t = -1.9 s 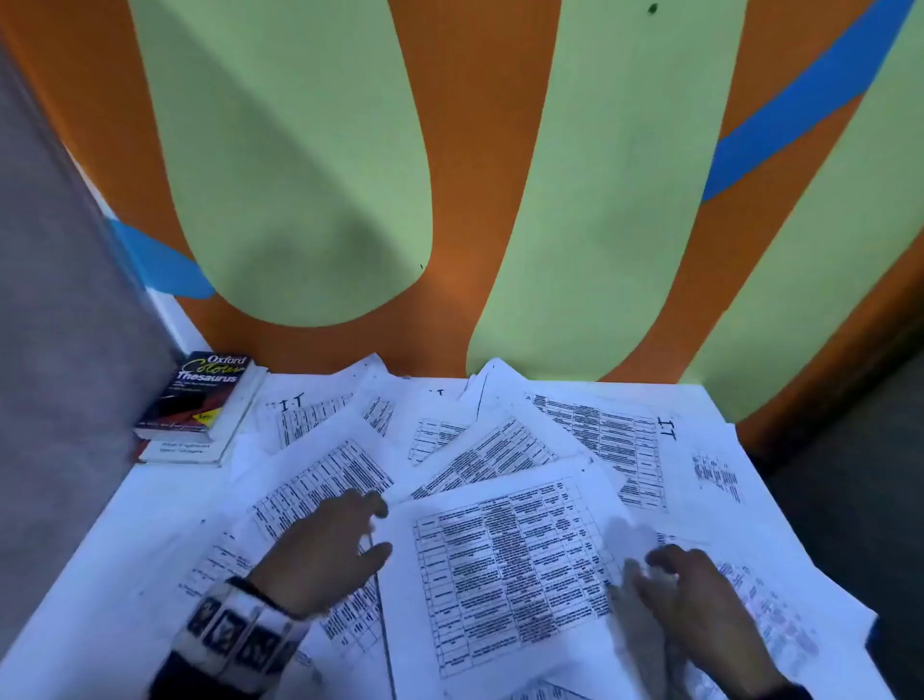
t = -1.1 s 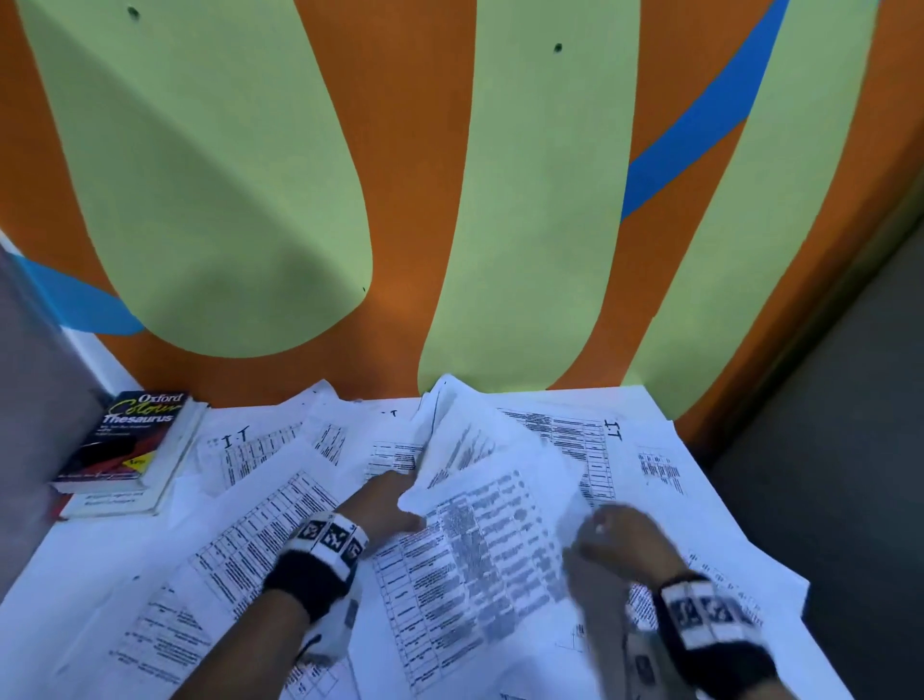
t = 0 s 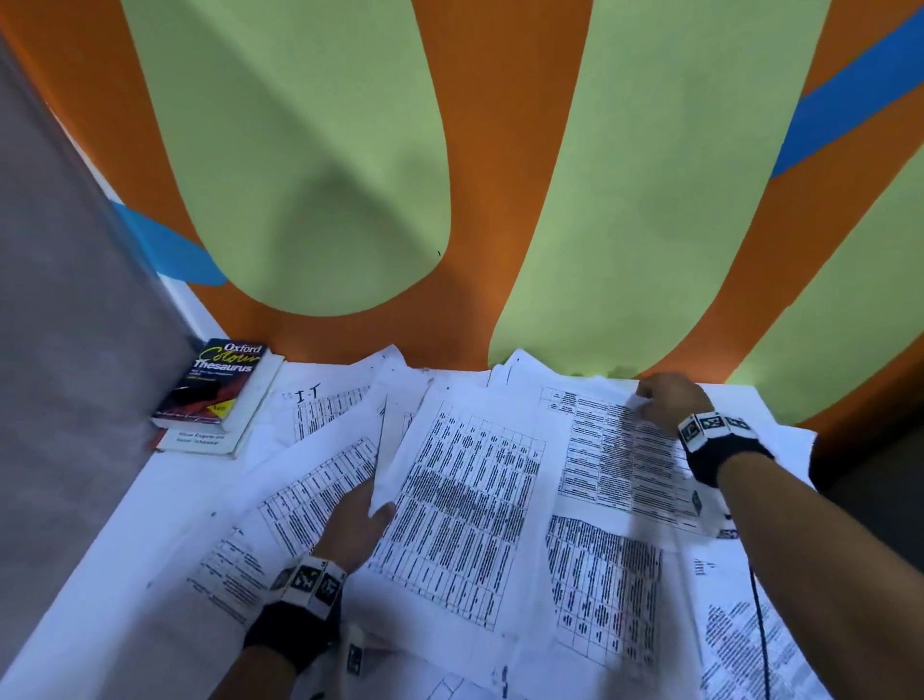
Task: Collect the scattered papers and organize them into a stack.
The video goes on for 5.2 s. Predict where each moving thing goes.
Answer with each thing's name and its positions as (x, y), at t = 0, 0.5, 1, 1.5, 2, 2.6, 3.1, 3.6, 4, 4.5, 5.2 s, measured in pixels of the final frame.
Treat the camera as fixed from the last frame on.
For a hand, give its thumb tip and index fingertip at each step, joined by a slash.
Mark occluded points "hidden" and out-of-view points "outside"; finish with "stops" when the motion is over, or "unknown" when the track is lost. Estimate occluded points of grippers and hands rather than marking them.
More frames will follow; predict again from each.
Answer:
stack of printed papers: (455, 520) (453, 511) (479, 488) (452, 422) (477, 505) (511, 486) (524, 369) (508, 433) (502, 426) (246, 366) (198, 375)
printed sheets marked IT: (621, 455) (673, 375) (837, 218) (566, 485) (622, 513) hidden hidden hidden hidden hidden hidden
bunch of printed sheets: hidden hidden hidden hidden hidden hidden hidden hidden hidden (460, 487) (589, 530)
left hand: (393, 503)/(393, 485) (389, 504)/(391, 483) (417, 489)/(411, 460) (442, 470)/(428, 457) (405, 478)/(404, 465) (466, 492)/(462, 453) (427, 387)/(395, 349) (437, 398)/(407, 366) (448, 436)/(441, 409) (208, 365)/(197, 410) (169, 387)/(165, 435)
right hand: (636, 410)/(638, 404) (764, 315)/(744, 322) outside (658, 510)/(645, 532) (717, 506)/(736, 528) (576, 491)/(602, 459) (585, 410)/(619, 387) (583, 427)/(628, 377) (575, 431)/(589, 426) (399, 511)/(448, 468) (651, 535)/(677, 551)

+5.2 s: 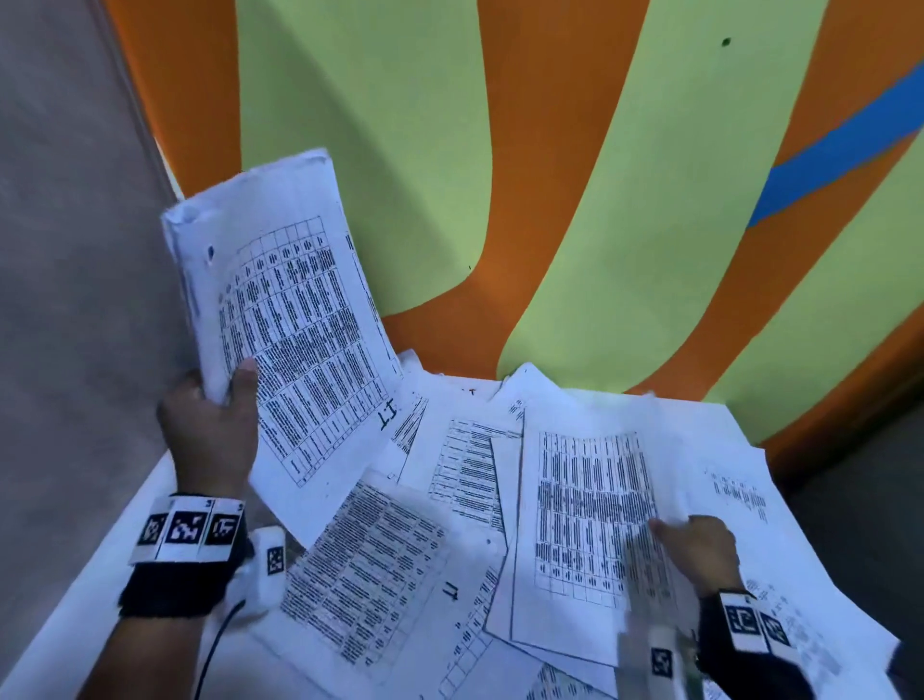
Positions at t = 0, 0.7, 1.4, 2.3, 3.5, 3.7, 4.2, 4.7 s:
stack of printed papers: (296, 346) (295, 372) (177, 387) (298, 361) (364, 384) (365, 385) (346, 379) (410, 422)
bunch of printed sheets: (592, 520) (647, 478) (347, 576) (580, 549) (546, 560) (547, 561) (540, 394) (505, 386)
left hand: (251, 360)/(240, 405) (253, 381)/(235, 421) (100, 408)/(112, 441) (244, 372)/(236, 408) (317, 386)/(309, 399) (317, 386)/(311, 400) (317, 381)/(310, 414) (449, 392)/(437, 387)
right hand: (648, 522)/(669, 538) (713, 486)/(710, 489) (408, 506)/(412, 507) (588, 471)/(579, 446) (549, 482)/(538, 478) (556, 480)/(553, 482) (600, 350)/(622, 354) (566, 376)/(559, 374)

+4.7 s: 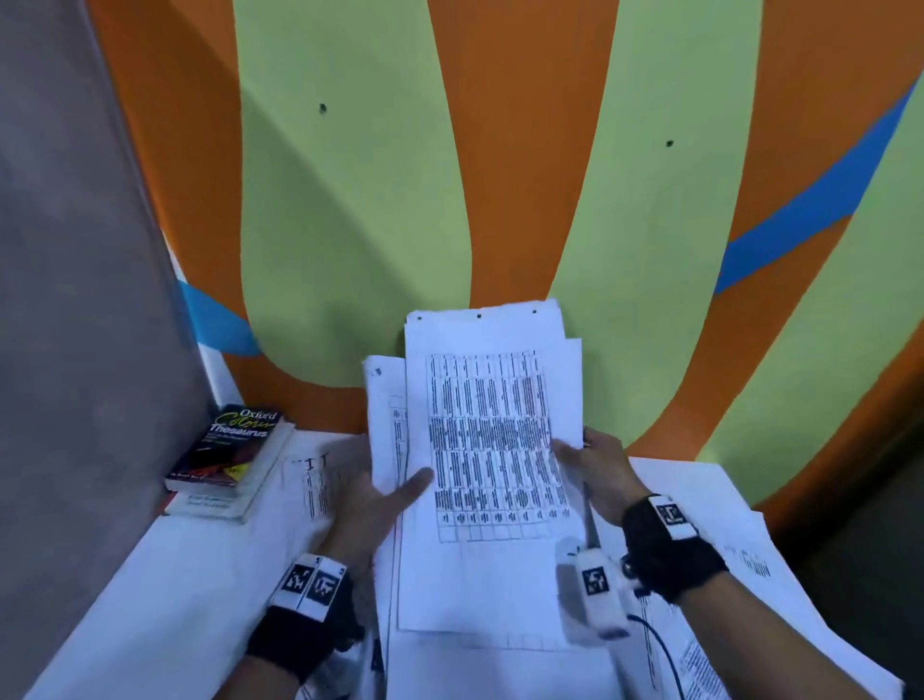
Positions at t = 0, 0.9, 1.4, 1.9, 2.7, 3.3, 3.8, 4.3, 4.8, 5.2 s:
stack of printed papers: (393, 498) (494, 467) (494, 461) (445, 444) (277, 420) (203, 420) (232, 429) (201, 425) (208, 431) (239, 433)
bunch of printed sheets: hidden (520, 604) (520, 604) (520, 604) (469, 556) (434, 539) (348, 675) (408, 543) (387, 546) (509, 565)
left hand: (432, 466)/(421, 459) (445, 437)/(436, 443) (454, 409)/(433, 427) (404, 438)/(382, 481) (256, 439)/(224, 443) (179, 434)/(139, 441) (209, 445)/(182, 450) (165, 444)/(138, 446) (168, 449)/(145, 456) (195, 441)/(171, 443)
right hand: (551, 444)/(545, 441) (567, 446)/(575, 420) (569, 423)/(573, 397) (550, 537)/(572, 511) (505, 515)/(506, 487) (497, 480)/(517, 480) (434, 607)/(449, 580) (492, 549)/(502, 553) (491, 533)/(498, 543) (584, 564)/(596, 579)

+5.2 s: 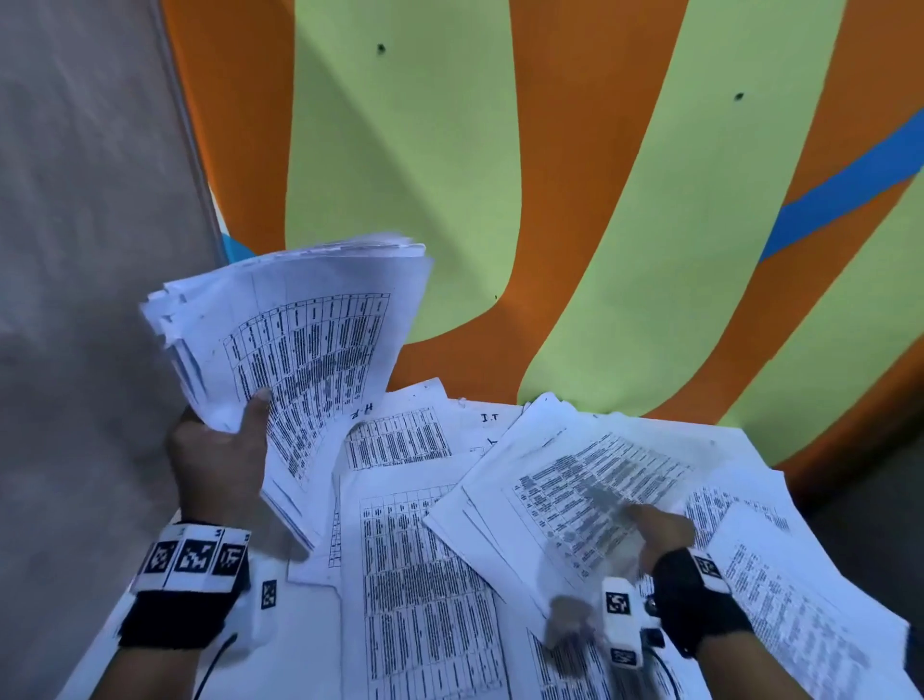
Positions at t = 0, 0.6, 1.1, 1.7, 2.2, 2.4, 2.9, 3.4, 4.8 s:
stack of printed papers: (303, 382) (360, 361) (437, 404) (547, 463) (564, 432) (560, 429) (565, 427) (556, 418) (596, 427)
bunch of printed sheets: (585, 505) (643, 409) (629, 420) hidden hidden hidden hidden hidden hidden
bunch of printed sheets: (794, 613) (794, 613) (794, 613) (794, 613) (794, 613) (794, 613) (794, 613) (794, 613) (772, 662)
left hand: (266, 388)/(239, 390) (328, 363)/(314, 410) (440, 391)/(433, 406) (528, 449)/(508, 415) (528, 402)/(492, 379) (502, 392)/(492, 395) (505, 384)/(492, 379) (504, 380)/(477, 350) (568, 421)/(544, 456)
right hand: (619, 515)/(630, 528) (663, 425)/(711, 452) (672, 424)/(662, 399) (588, 459)/(584, 431) (620, 425)/(644, 387) (627, 429)/(636, 391) (646, 381)/(707, 317) (626, 395)/(649, 363) outside

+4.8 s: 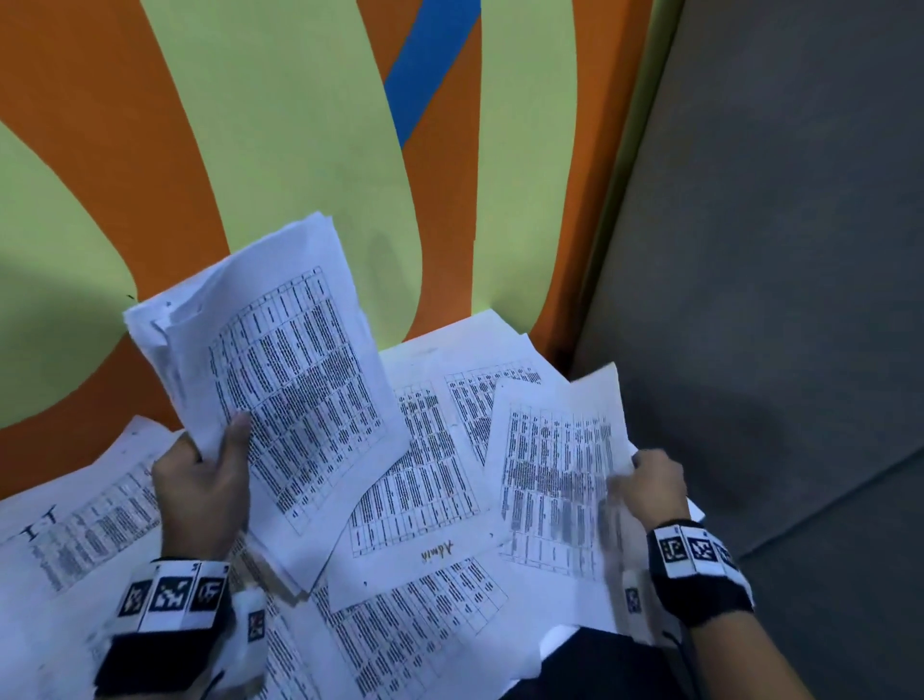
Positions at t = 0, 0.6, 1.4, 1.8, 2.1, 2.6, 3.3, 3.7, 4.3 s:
stack of printed papers: (286, 401) (172, 426) (136, 449) (153, 440) (153, 448) (128, 464) (10, 539) (60, 503) (235, 445)
bunch of printed sheets: (556, 491) (448, 418) (466, 429) (497, 461) (507, 433) (430, 430) (332, 539) (248, 427) hidden
left hand: (241, 414)/(240, 464) (119, 449)/(126, 492) (79, 475)/(82, 520) (95, 470)/(99, 513) (92, 476)/(95, 521) (58, 492)/(58, 533) outside outside (158, 477)/(135, 465)
right hand: (621, 482)/(628, 483) (491, 395)/(499, 400) (510, 420)/(534, 404) (538, 441)/(564, 421) (558, 415)/(571, 392) (497, 396)/(513, 406) (409, 482)/(409, 442) (351, 386)/(369, 372) (311, 406)/(321, 366)

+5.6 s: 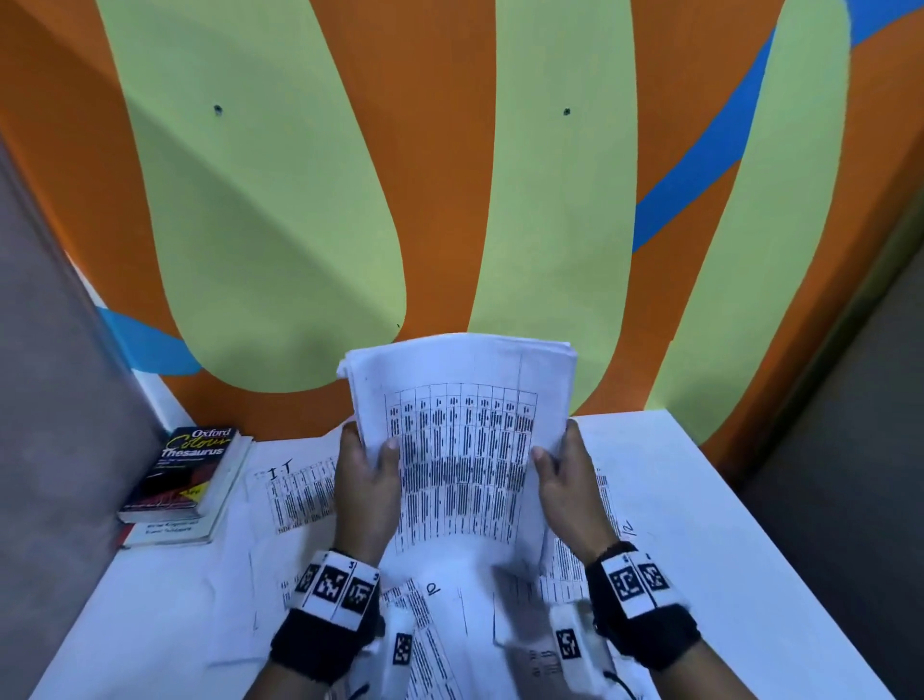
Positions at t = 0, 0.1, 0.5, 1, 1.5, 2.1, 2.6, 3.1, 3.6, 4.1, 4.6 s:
stack of printed papers: (459, 455) (458, 445) (451, 467) (341, 473) (298, 480) (278, 480) (232, 492) (197, 511) (190, 500) (225, 508) (252, 495)
bunch of printed sheets: (575, 556) (575, 556) (575, 556) (559, 536) (603, 489) (547, 544) (520, 469) (348, 638) (392, 587) (577, 556) (516, 509)
left hand: (394, 433)/(382, 415) (389, 426)/(378, 415) (410, 483)/(398, 483) (294, 475)/(296, 483) (245, 488)/(243, 502) (220, 493)/(213, 493) (173, 508)/(165, 510) (147, 538)/(151, 535) (123, 530)/(126, 545) (160, 525)/(149, 520) (195, 507)/(187, 511)
right hand: (536, 443)/(538, 419) (536, 430)/(539, 407) (525, 468)/(525, 453) (566, 541)/(633, 511) (639, 506)/(660, 516) (581, 515)/(593, 497) (566, 449)/(582, 460) (420, 596)/(430, 580) (452, 539)/(456, 526) (616, 523)/(634, 512) (571, 455)/(586, 457)

